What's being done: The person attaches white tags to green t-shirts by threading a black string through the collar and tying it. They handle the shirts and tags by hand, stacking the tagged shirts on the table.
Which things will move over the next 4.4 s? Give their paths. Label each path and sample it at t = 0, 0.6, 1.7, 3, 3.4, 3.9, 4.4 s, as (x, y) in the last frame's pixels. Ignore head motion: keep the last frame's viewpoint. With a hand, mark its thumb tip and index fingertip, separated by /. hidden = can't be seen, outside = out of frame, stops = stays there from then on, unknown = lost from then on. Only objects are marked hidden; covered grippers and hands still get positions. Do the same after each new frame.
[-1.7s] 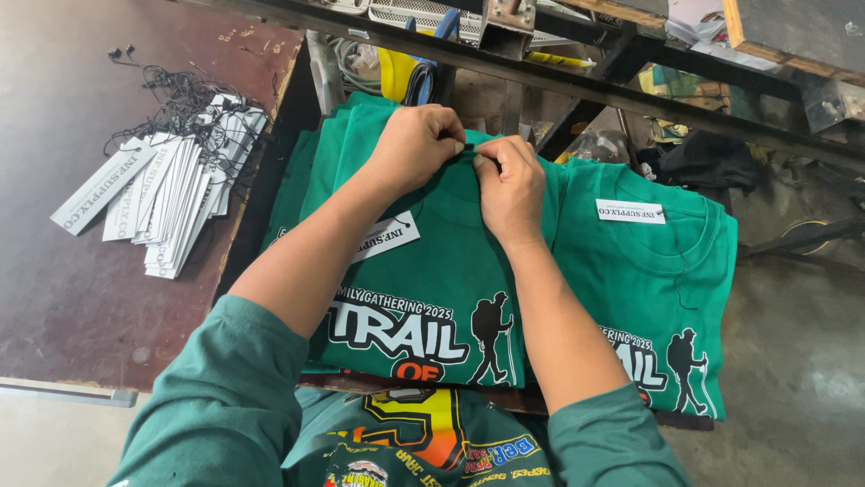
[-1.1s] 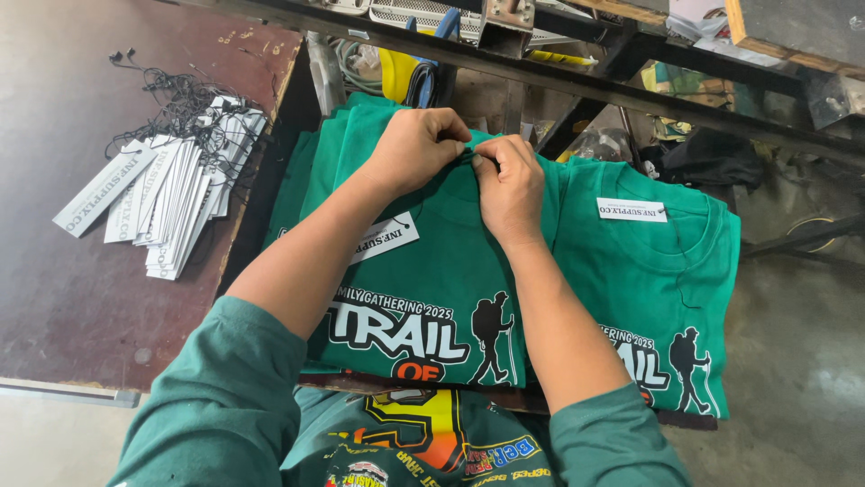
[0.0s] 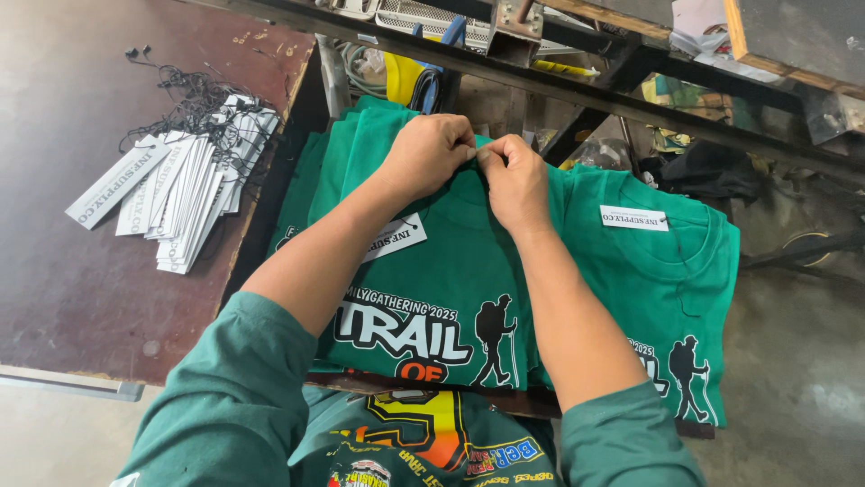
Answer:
green printed t-shirt: (437, 261) (440, 257) (444, 258) (453, 246) (450, 245) (450, 238) (485, 243)
white tag with black string: (391, 238) (393, 235) (476, 165) (464, 186) (464, 186) (465, 181) (509, 174)
left hand: (469, 151)/(465, 150) (478, 146)/(472, 146) (483, 400)/(501, 335) (481, 337)/(505, 315) (491, 344)/(511, 318) (512, 378)/(526, 340) (567, 375)/(591, 336)
right hand: (483, 153)/(483, 157) (511, 144)/(508, 148) (611, 214)/(607, 215) (585, 206)/(593, 195) (625, 202)/(602, 190) (567, 198)/(579, 166) (604, 188)/(621, 147)

